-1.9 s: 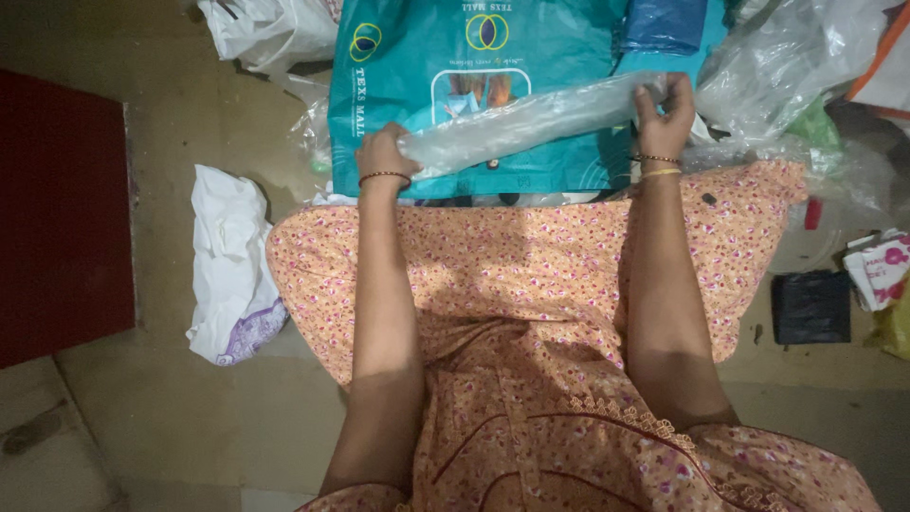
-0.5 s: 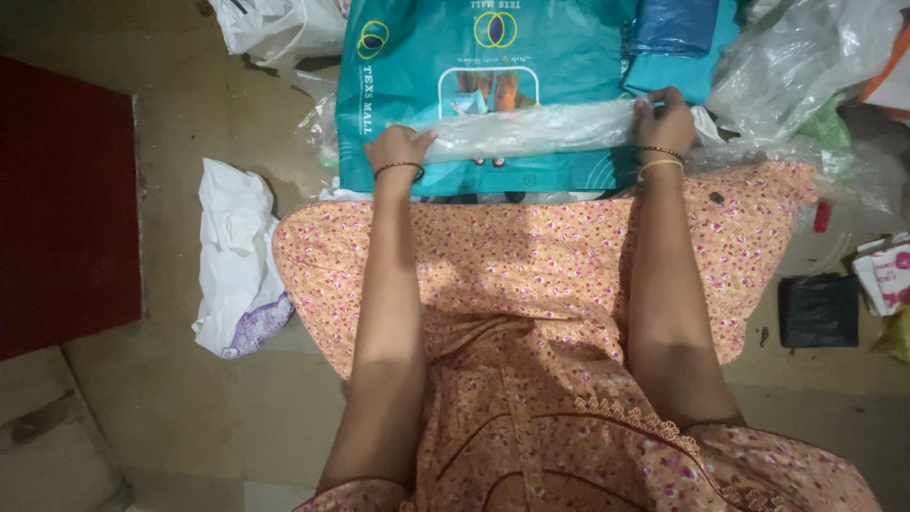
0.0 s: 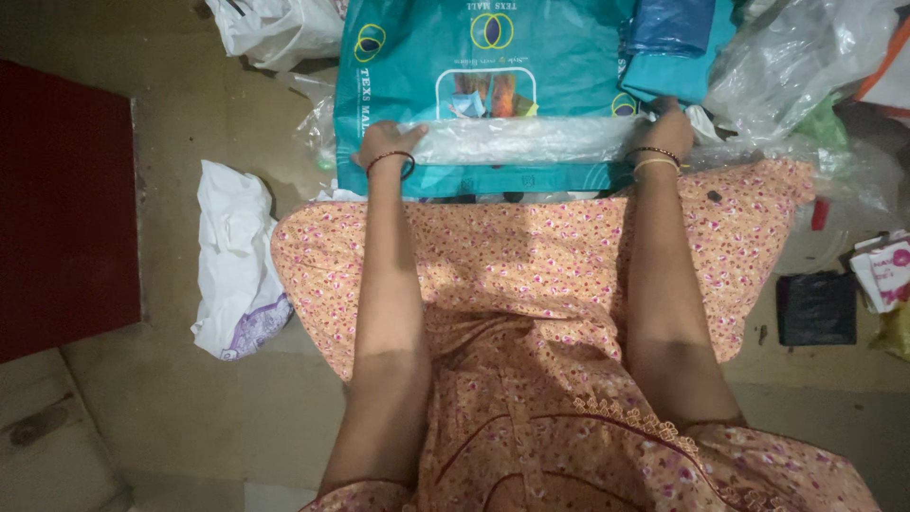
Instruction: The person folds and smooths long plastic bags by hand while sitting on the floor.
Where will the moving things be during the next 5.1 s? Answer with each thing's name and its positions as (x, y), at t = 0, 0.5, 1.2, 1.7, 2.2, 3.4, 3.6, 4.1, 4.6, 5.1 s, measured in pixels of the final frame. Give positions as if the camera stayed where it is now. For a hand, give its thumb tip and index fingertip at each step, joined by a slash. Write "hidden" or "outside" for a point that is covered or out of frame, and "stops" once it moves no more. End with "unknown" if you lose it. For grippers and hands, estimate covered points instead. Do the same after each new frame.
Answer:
long clear plastic bag: (532, 141) (534, 143) (559, 144) (556, 136) (556, 105) (556, 144) (558, 146) stops
left hand: (426, 132)/(401, 136) (417, 137)/(403, 129) (436, 137)/(411, 139) (430, 112)/(424, 111) (413, 101)/(419, 96) (435, 117)/(433, 106) (436, 116)/(441, 102) (456, 112)/(454, 95) (456, 122)/(443, 82) (452, 131)/(460, 90)
right hand: (645, 119)/(657, 104) (665, 110)/(660, 104) (544, 156)/(554, 116) (542, 141)/(555, 109) (561, 132)/(573, 126) (542, 137)/(557, 137) (535, 144)/(552, 142) (536, 142)/(555, 145) (534, 144)/(552, 144) (523, 153)/(536, 114)

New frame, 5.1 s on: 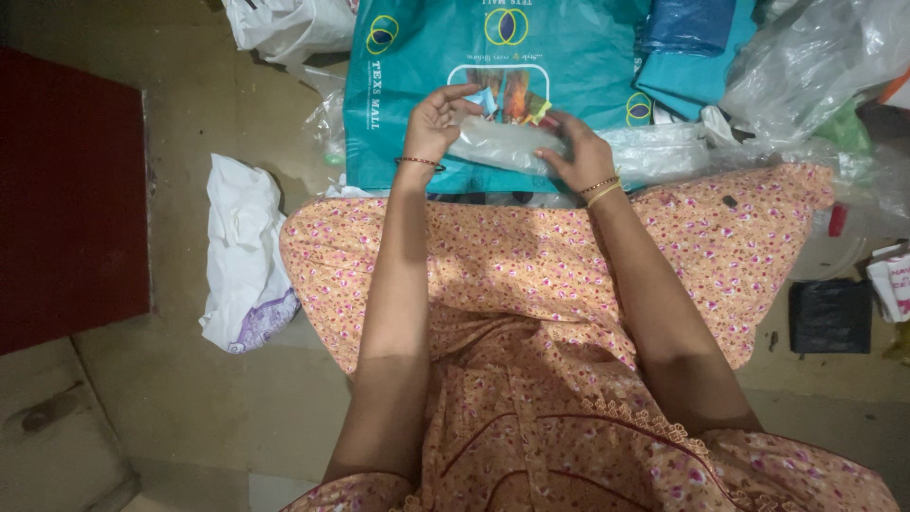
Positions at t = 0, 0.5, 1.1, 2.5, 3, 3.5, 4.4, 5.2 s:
long clear plastic bag: (574, 152) (574, 154) (579, 155) (545, 121) (519, 107) (512, 136) (481, 151) (478, 140)
left hand: (464, 129)/(474, 89) (462, 126)/(471, 89) (470, 129)/(476, 95) (413, 86)/(414, 84) (387, 82)/(388, 78) (403, 94)/(410, 91) (369, 92)/(378, 90) (340, 92)/(347, 94)
right hand: (535, 152)/(550, 113) (531, 162)/(536, 129) (507, 165)/(515, 130) (563, 149)/(577, 117) (573, 145)/(605, 74) (562, 169)/(583, 103) (520, 181)/(529, 151) (584, 167)/(597, 153)

